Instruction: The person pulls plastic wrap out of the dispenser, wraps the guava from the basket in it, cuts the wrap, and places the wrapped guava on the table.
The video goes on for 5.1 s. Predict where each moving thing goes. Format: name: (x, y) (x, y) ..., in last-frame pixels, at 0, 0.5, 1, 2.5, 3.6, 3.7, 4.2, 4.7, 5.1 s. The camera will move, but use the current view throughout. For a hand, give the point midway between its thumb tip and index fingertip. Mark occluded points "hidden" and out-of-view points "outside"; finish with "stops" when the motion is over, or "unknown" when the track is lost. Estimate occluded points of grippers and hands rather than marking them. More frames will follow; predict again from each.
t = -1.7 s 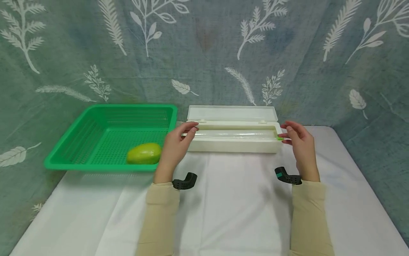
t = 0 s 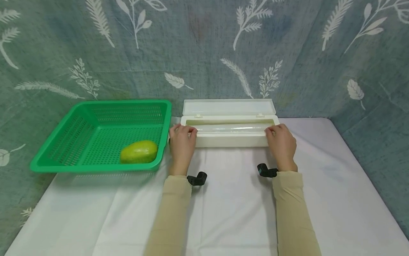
left hand: (188, 130) (187, 129) (187, 127) (190, 123) (193, 124) (192, 123) (190, 122) (189, 120) (190, 118)
right hand: (259, 130) (262, 127) (247, 123) (234, 123) (260, 121) (261, 120) (268, 121) (270, 119) (273, 116)

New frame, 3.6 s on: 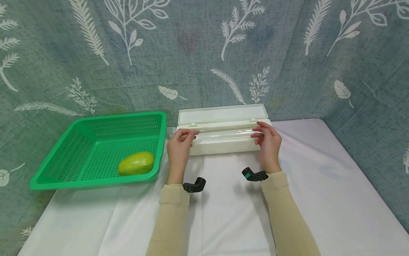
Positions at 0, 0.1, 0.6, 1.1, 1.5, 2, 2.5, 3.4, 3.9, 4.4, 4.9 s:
left hand: (187, 131) (186, 131) (184, 130) (183, 128) (184, 126) (183, 125) (182, 123) (183, 124) (188, 126) (190, 139) (186, 132)
right hand: (252, 125) (253, 124) (259, 124) (261, 122) (263, 119) (264, 118) (267, 116) (270, 115) unknown

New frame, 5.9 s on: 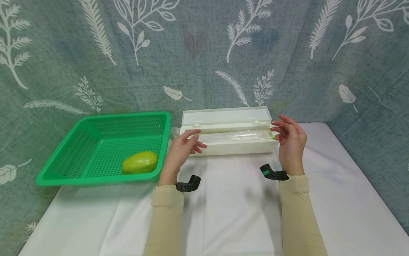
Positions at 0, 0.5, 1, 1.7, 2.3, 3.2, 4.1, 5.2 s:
clear plastic wrap: (234, 134) (236, 134) (236, 134) (232, 131) (232, 130) (234, 127) (236, 127) (242, 131)
left hand: (192, 132) (195, 137) (194, 137) (186, 130) (183, 126) (181, 124) (175, 126) (175, 132)
right hand: (275, 119) (275, 119) (275, 119) (274, 117) (276, 116) (290, 113) (300, 113) (312, 117)

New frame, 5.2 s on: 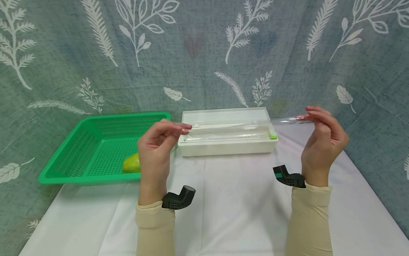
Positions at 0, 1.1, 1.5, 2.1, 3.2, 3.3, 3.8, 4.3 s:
clear plastic wrap: (239, 129) (238, 133) (240, 136) (237, 144) (240, 175) (240, 181) (235, 196) (235, 193)
left hand: (174, 130) (169, 137) (166, 137) (159, 152) (171, 203) (173, 213) (182, 252) (183, 246)
right hand: (307, 116) (315, 118) (325, 121) (335, 128) (327, 178) (323, 187) (296, 212) (278, 212)

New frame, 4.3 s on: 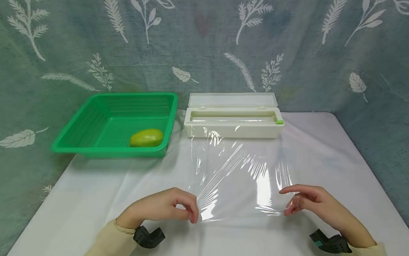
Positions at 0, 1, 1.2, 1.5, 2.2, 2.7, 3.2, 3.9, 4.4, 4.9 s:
left hand: (186, 217) (192, 216) (191, 220) (194, 223) (196, 211) (195, 206) (190, 193) (169, 172) (156, 165) (144, 158)
right hand: (280, 193) (274, 208) (278, 211) (277, 212) (278, 219) (277, 220) (276, 220) stops

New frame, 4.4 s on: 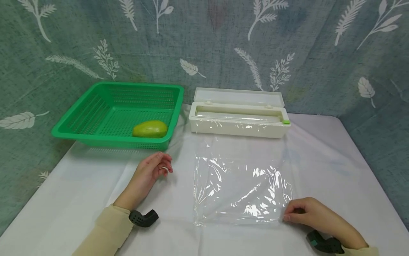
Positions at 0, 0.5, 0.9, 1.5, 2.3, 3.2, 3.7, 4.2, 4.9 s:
left hand: (160, 158) (149, 150) (143, 143) (146, 136) (151, 138) (156, 124) stops

